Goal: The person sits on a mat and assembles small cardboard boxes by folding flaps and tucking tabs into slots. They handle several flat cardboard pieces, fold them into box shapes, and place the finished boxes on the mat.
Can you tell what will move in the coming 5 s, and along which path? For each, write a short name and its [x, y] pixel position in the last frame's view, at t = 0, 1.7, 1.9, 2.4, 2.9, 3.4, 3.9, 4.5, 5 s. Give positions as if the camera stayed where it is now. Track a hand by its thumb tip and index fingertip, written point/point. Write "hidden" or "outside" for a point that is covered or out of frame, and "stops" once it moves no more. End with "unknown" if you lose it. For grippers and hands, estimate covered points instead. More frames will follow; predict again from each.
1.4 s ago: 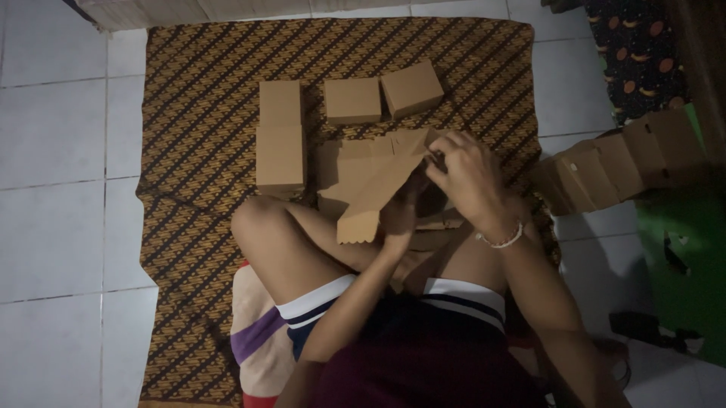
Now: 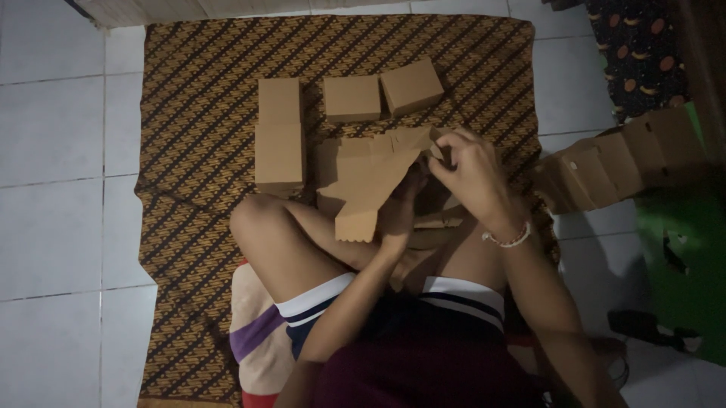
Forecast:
brown cardboard box with hinged lid: [388, 184] [387, 183] [387, 182] [389, 174] [384, 172] [390, 171] [404, 188] [409, 177] [410, 178]
left hand: [414, 175]/[422, 168] [405, 186]/[409, 176] [412, 188]/[415, 178] [412, 176]/[408, 161] [411, 169]/[400, 173] [433, 190]/[428, 200] [375, 155]/[390, 162] [392, 158]/[395, 171] [403, 156]/[397, 151]
right hand: [429, 162]/[437, 147] [433, 158]/[434, 153] [432, 162]/[431, 155] [420, 164]/[419, 162] [439, 177]/[428, 156] [409, 176]/[405, 168] [434, 149]/[433, 143] [437, 146]/[432, 140] [445, 142]/[444, 137]

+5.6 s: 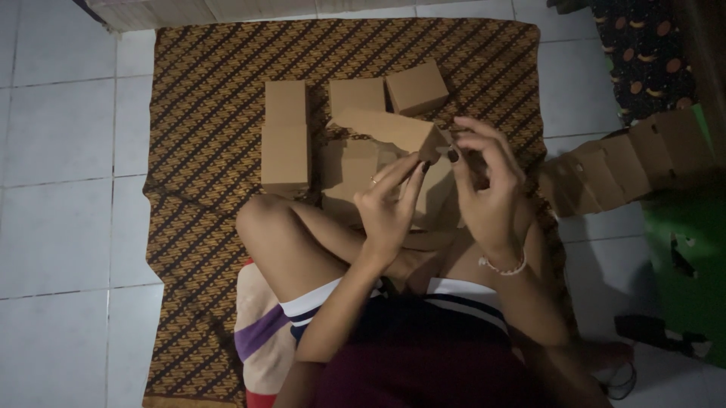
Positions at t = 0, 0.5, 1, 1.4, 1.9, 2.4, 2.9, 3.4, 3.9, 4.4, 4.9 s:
brown cardboard box with hinged lid: [411, 164] [410, 172] [407, 171] [406, 160] [402, 162] [410, 158] [444, 120] [429, 136] [426, 184] [428, 202] [434, 207]
left hand: [421, 165]/[417, 148] [427, 167]/[418, 154] [426, 167]/[419, 153] [421, 165]/[416, 149] [412, 164]/[404, 148] [402, 141]/[404, 139] [366, 154]/[333, 129] [367, 165]/[347, 132] [379, 179]/[376, 131] [357, 167]/[365, 141] [376, 166]/[383, 136]
right hand: [453, 144]/[456, 144] [450, 149]/[450, 150] [441, 152]/[444, 152] [440, 151]/[444, 148] [423, 163]/[416, 155] [426, 169]/[432, 134] [478, 147]/[548, 106] [475, 180]/[545, 145] [470, 154]/[469, 113] [462, 159]/[450, 144] [445, 175]/[444, 169]

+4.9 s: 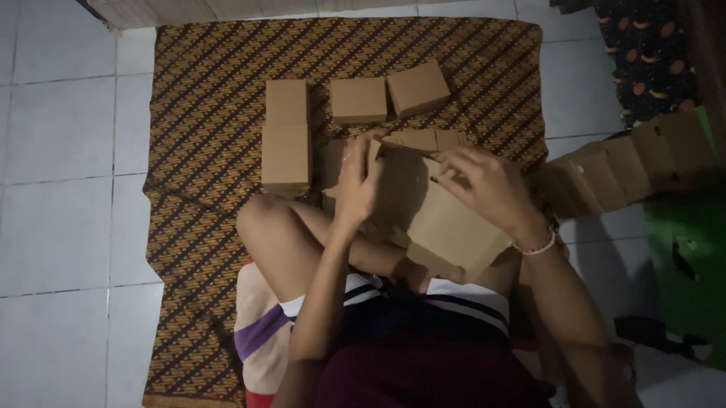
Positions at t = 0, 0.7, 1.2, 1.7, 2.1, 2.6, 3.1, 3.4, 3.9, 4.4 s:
brown cardboard box with hinged lid: [433, 206] [431, 202] [417, 169] [418, 162] [422, 168] [420, 165] stops
left hand: [376, 165]/[383, 136] [395, 161]/[381, 116] [435, 185]/[424, 174] [430, 172]/[434, 168] [428, 168]/[433, 161] [429, 163]/[433, 158] [427, 163]/[431, 158] [423, 160]/[427, 159] [422, 161]/[424, 156] [414, 160]/[417, 154]
right hand: [444, 175]/[444, 168] [444, 160]/[447, 157] [450, 150]/[452, 144] [449, 152]/[449, 148] [446, 154]/[452, 152] [444, 156]/[452, 153] [441, 157]/[449, 155] [439, 156]/[446, 154] [435, 157]/[441, 156] [432, 157]/[437, 157]

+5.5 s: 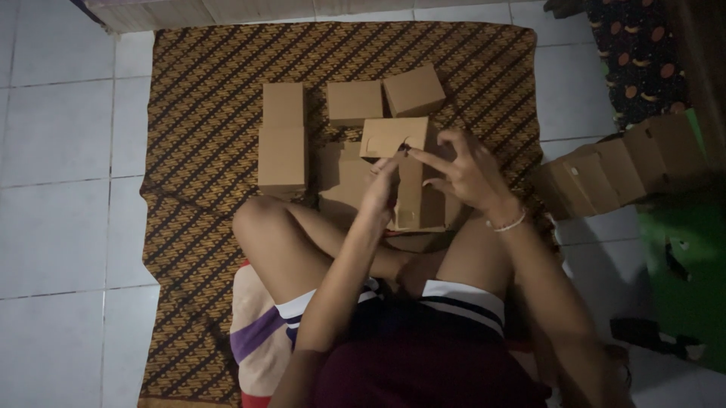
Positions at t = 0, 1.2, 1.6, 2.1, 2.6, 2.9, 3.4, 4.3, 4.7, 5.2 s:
brown cardboard box with hinged lid: [404, 168] [385, 154] [408, 178] [404, 177] [402, 177] [402, 172] [398, 166] [396, 168] [394, 169] [404, 170]
left hand: [403, 160]/[403, 166] [388, 143]/[381, 142] [412, 172]/[415, 176] [432, 183]/[434, 184] [435, 177]/[436, 177] [434, 174]/[437, 175] [430, 173]/[430, 170] [430, 182]/[426, 171] [429, 180]/[425, 170] [417, 166]/[417, 158]
right hand: [424, 180]/[416, 151] [435, 175]/[436, 172] [443, 164]/[445, 163] [445, 158]/[446, 160] [444, 159]/[445, 162] [445, 157]/[446, 160] [439, 161]/[443, 164] [436, 158]/[443, 162] [434, 161]/[440, 164] [431, 159]/[434, 160]

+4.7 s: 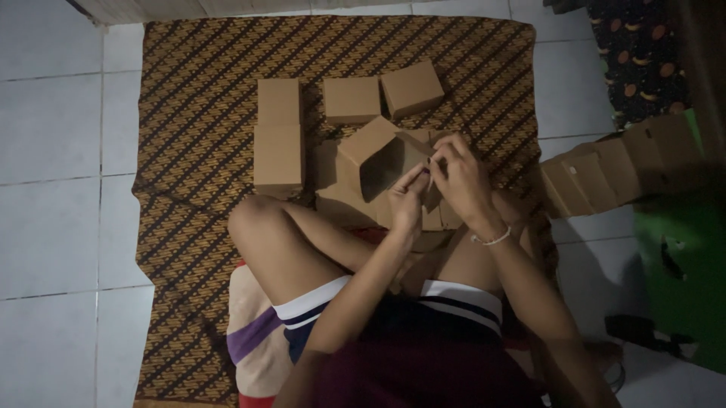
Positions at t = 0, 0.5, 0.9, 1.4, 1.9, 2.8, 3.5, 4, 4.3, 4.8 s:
brown cardboard box with hinged lid: [391, 168] [401, 169] [401, 162] [404, 146] [404, 144] [418, 147] [412, 151] [403, 160] [398, 158] [396, 154]
left hand: [426, 178]/[422, 168] [415, 165]/[415, 156] [411, 162]/[416, 159] [418, 164]/[418, 160] [402, 149]/[400, 142] [357, 164]/[336, 139] [369, 174]/[368, 164] [398, 175]/[373, 160] [389, 167]/[364, 150] [392, 160]/[365, 142]
right hand: [432, 160]/[438, 163] [430, 157]/[432, 158] [418, 171]/[428, 166] [422, 180]/[422, 176] [441, 189]/[450, 150] [497, 149]/[497, 124] [458, 186]/[478, 126] [445, 196]/[435, 151] [443, 198]/[426, 154] [438, 201]/[430, 153]

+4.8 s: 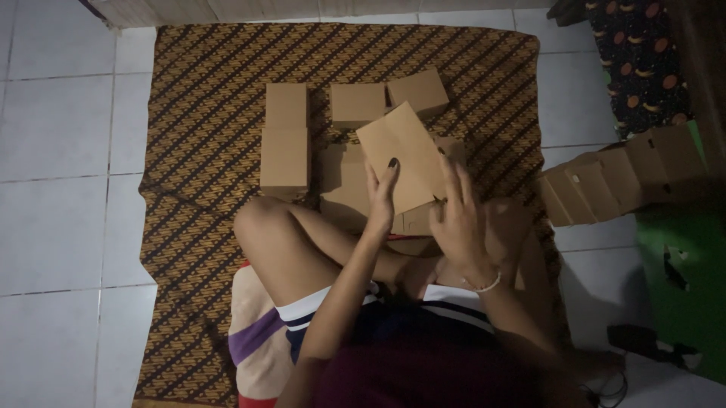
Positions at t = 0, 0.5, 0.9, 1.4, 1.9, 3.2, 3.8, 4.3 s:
brown cardboard box with hinged lid: [403, 158] [397, 161] [396, 164] [395, 180] [397, 181] [447, 64] [431, 86] [420, 91]
left hand: [399, 163]/[372, 144] [402, 165]/[382, 151] [385, 186]/[393, 175] [343, 170]/[333, 147] [383, 175]/[360, 155] [287, 218]/[275, 204] [289, 205]/[283, 200] [295, 209]/[290, 200]
right hand: [443, 206]/[437, 157] [433, 206]/[423, 158] [415, 206]/[423, 160] [434, 206]/[411, 196] [420, 206]/[406, 197] [469, 75]/[482, 74] [454, 86]/[466, 80] [445, 87]/[457, 78]

